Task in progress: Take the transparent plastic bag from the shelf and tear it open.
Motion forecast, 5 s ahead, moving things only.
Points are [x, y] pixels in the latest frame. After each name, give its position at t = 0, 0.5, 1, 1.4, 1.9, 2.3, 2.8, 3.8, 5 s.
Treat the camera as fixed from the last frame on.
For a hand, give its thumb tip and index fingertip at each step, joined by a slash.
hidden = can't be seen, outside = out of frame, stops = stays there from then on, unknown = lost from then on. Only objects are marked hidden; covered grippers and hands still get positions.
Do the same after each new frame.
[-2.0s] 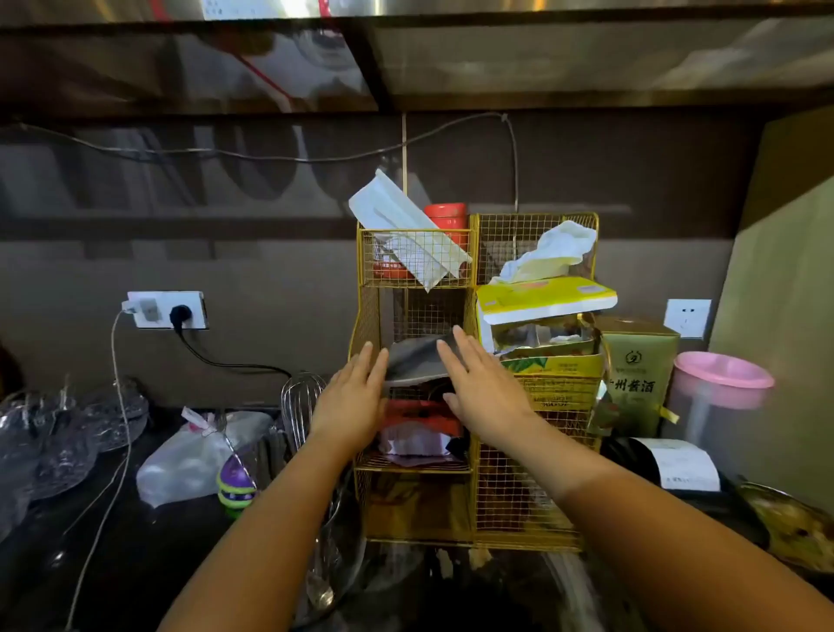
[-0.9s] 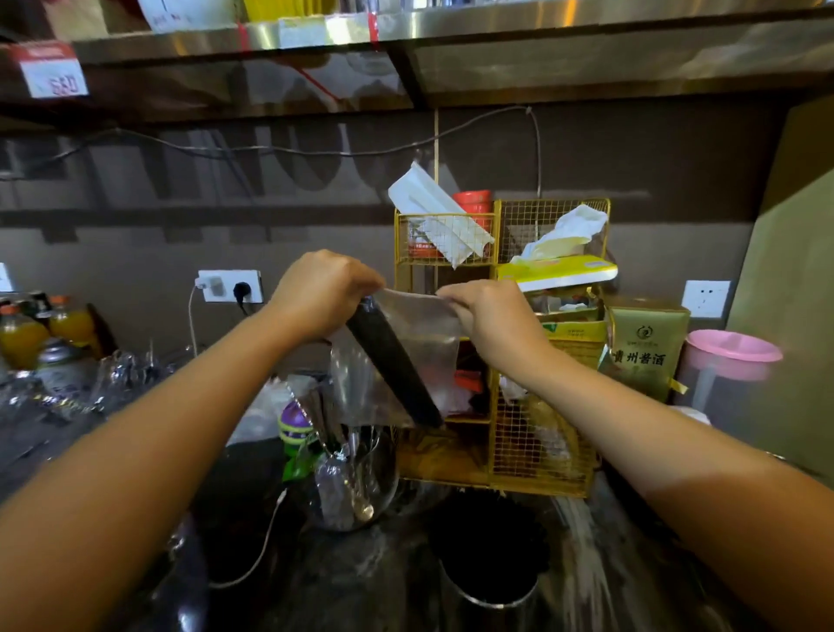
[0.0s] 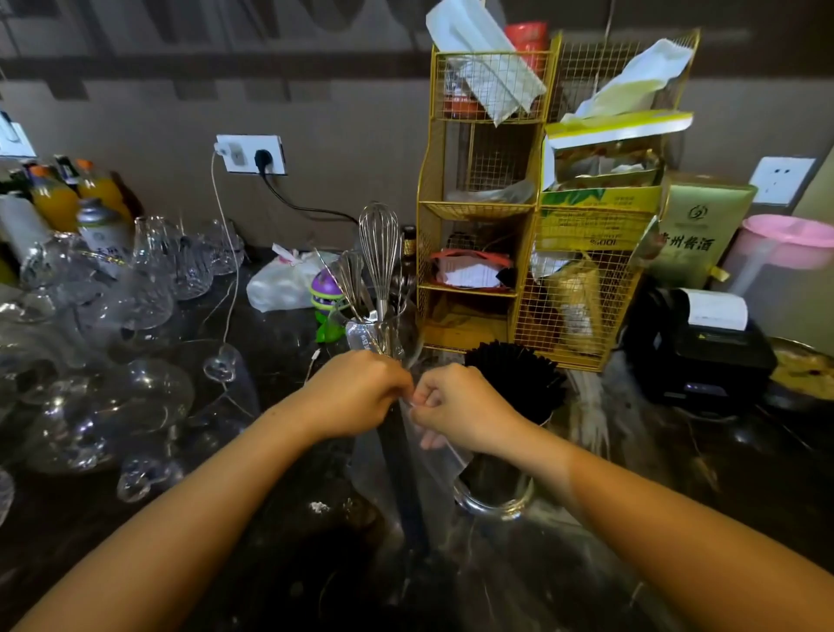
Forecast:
transparent plastic zip bag: [407, 469] [403, 467] [407, 497] [403, 498] [410, 506] [409, 505] [415, 499] [412, 471] [479, 356]
bundle of black straws: [401, 472] [391, 481] [402, 512] [408, 520] [411, 525] [409, 525] [412, 522] [408, 467] [456, 369]
left hand: [396, 389]/[410, 397] [387, 384]/[386, 393] [411, 410]/[426, 446] [405, 431]/[415, 455] [425, 435]/[410, 461] [428, 425]/[406, 450] [417, 422]/[406, 456] [383, 429]/[374, 458] [504, 291]/[518, 296]
right hand: [412, 407]/[413, 413] [401, 420]/[410, 425] [383, 441]/[390, 444] [388, 447]/[404, 447] [380, 468]/[406, 460] [387, 462]/[391, 465] [404, 443]/[406, 465] [435, 419]/[443, 449] [492, 292]/[470, 311]

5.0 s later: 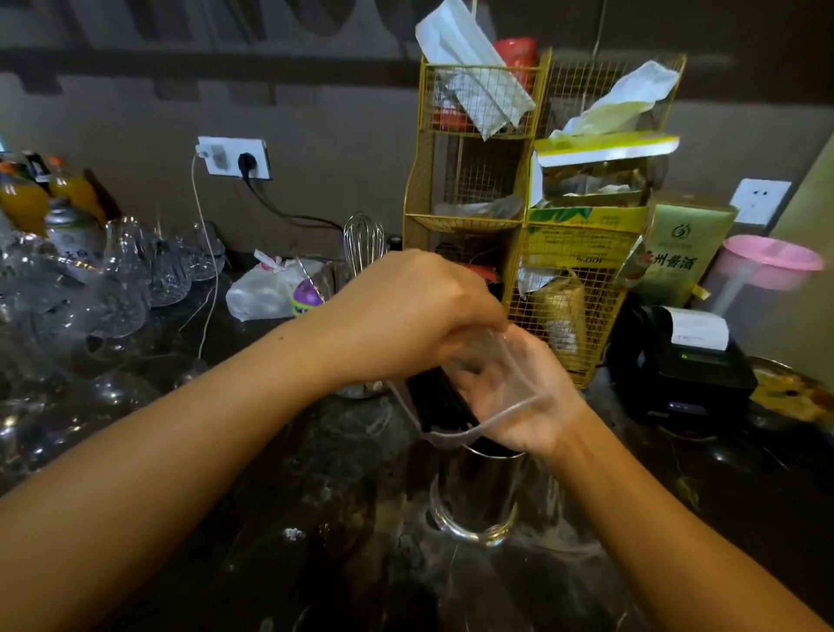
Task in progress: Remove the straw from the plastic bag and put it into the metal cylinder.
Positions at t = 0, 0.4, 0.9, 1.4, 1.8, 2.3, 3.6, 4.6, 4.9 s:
transparent plastic zip bag: [463, 388] [509, 342] [539, 281] [534, 267] [538, 267] [505, 183] [345, 470] [372, 484] [372, 484]
bundle of black straws: [439, 397] [486, 344] [510, 291] [492, 294] [496, 412] stops
left hand: [490, 324]/[504, 326] [441, 254]/[438, 233] [511, 309]/[521, 270] [499, 310]/[510, 262] [501, 307]/[517, 263] [443, 206]/[454, 209] [317, 473]/[316, 438] [403, 415]/[393, 382] [457, 386]/[456, 343]
right hand: [477, 318]/[454, 339] [507, 355]/[491, 307] [524, 311]/[515, 264] [509, 312]/[505, 269] [521, 310]/[516, 277] [516, 218]/[508, 199] [370, 491]/[374, 459] [362, 448]/[383, 369] [471, 367]/[488, 305]

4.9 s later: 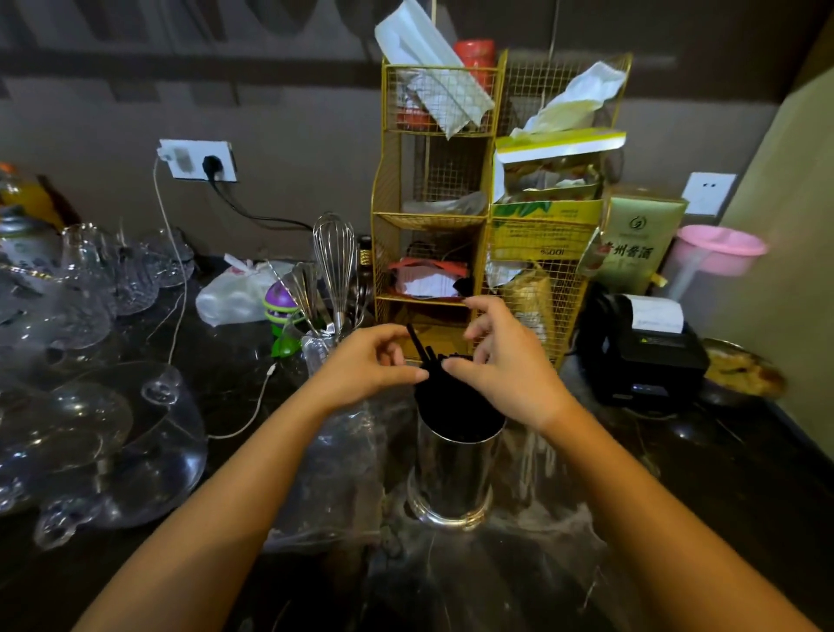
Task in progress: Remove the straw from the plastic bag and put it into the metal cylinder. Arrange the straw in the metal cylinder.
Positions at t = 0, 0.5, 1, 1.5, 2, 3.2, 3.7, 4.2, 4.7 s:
few black straws: [420, 347] [426, 352] [443, 320] [452, 255] [503, 263] [477, 353] hidden hidden hidden
left hand: [426, 377]/[424, 336] [446, 372]/[446, 360] [459, 315]/[450, 313] [413, 196]/[412, 198] [428, 312]/[431, 306] [485, 364]/[473, 368] [462, 382]/[469, 357] [477, 389]/[483, 348] [498, 420]/[497, 394]
right hand: [437, 356]/[452, 296] [429, 381]/[434, 372] [434, 352]/[458, 351] [487, 302]/[475, 302] [560, 222]/[564, 214] [463, 308]/[463, 333] [446, 380]/[455, 339] [490, 358]/[477, 325] [487, 428]/[486, 405]

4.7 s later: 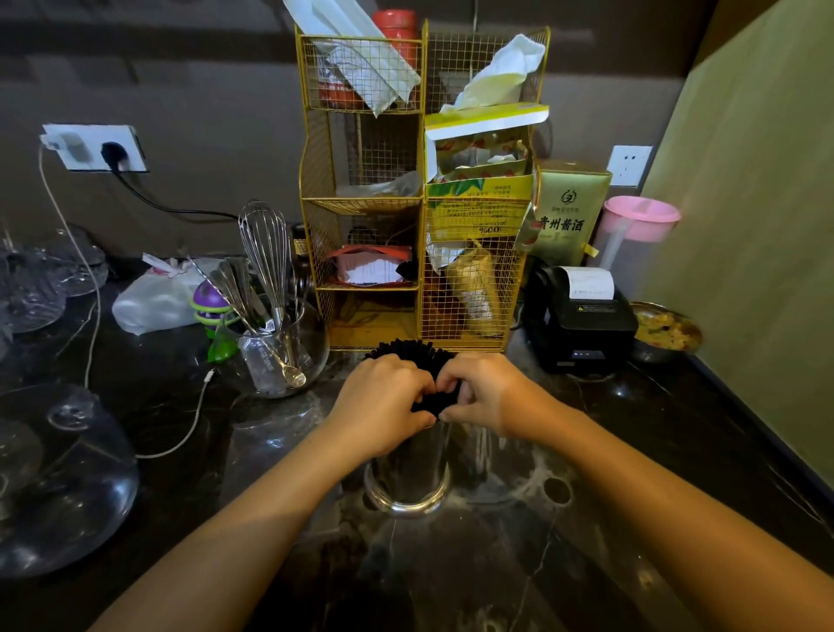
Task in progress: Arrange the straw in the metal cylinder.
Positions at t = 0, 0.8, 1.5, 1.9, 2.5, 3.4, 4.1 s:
few black straws: hidden [440, 330] [459, 274] [429, 209] [393, 234] [432, 353] hidden
left hand: [445, 402]/[443, 377] [448, 324]/[451, 310] [466, 221]/[458, 231] [453, 221]/[467, 231] [414, 212]/[429, 231] [452, 360]/[447, 351] [430, 378]/[429, 327]
right hand: [435, 411]/[433, 388] [432, 350]/[438, 332] [469, 233]/[466, 240] [503, 172]/[501, 170] [452, 291]/[440, 289] [427, 327]/[414, 307] [406, 388]/[425, 330]

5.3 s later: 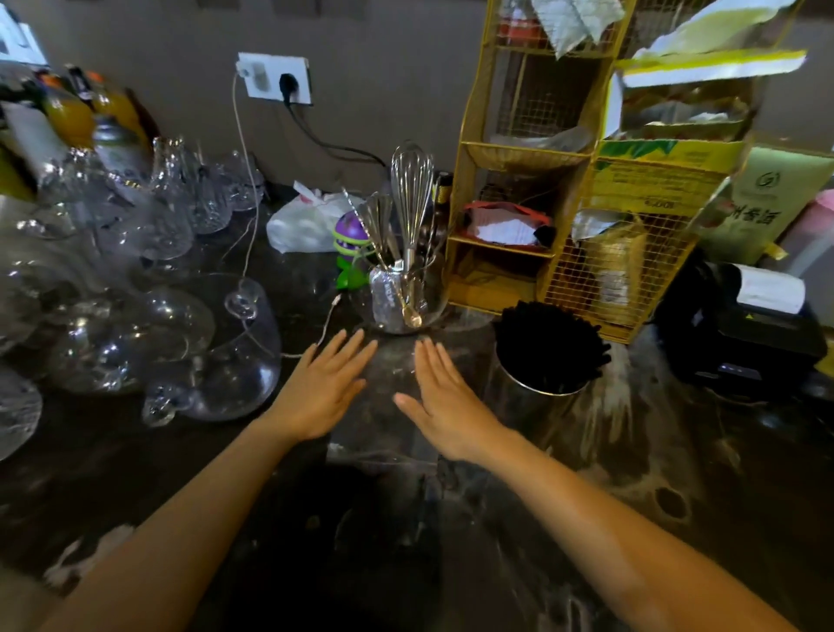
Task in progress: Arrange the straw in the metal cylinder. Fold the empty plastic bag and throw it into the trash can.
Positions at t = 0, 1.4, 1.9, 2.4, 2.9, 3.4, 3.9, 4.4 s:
transparent plastic zip bag: [384, 404] [384, 402] [385, 405] [384, 393] [389, 398] [384, 397] [395, 404] [556, 526]
left hand: [369, 379]/[370, 333] [353, 400]/[351, 406] [360, 430]/[368, 417] [368, 406]/[372, 392] [365, 388]/[360, 384] [362, 404]/[370, 380] [374, 405]/[366, 399] [552, 509]/[537, 502]
right hand: [396, 393]/[417, 339] [424, 410]/[422, 414] [409, 422]/[408, 409] [423, 412]/[409, 394] [416, 389]/[417, 390] [410, 393]/[414, 383] [418, 401]/[418, 402] [603, 543]/[590, 524]

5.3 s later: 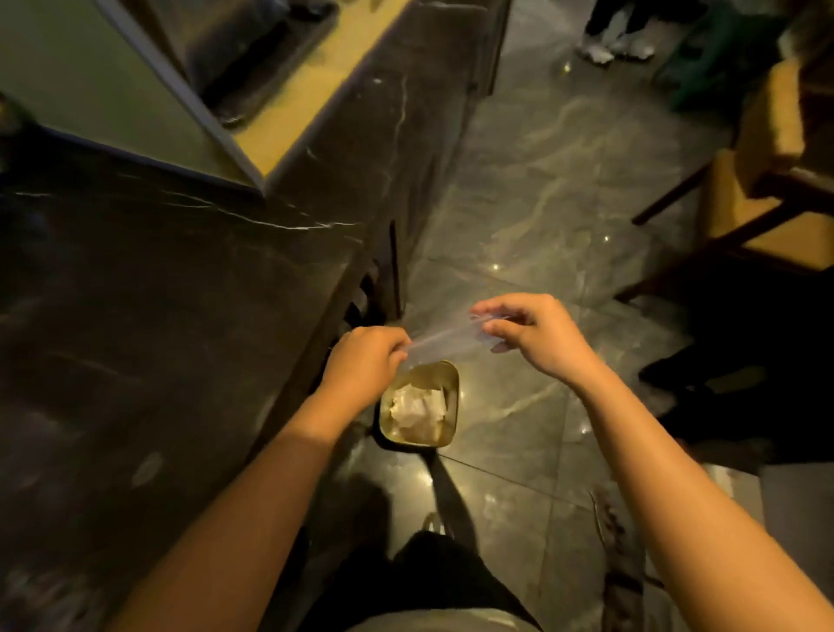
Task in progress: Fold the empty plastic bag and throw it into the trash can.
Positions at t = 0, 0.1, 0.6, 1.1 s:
transparent plastic zip bag: [446, 339] [459, 341] [432, 406] [416, 421]
left hand: [402, 345]/[408, 343] [425, 352]/[427, 347] [408, 417]/[394, 398] [402, 423]/[392, 401]
right hand: [483, 326]/[464, 305] [492, 336]/[475, 316] [435, 418]/[427, 409] [410, 435]/[406, 431]

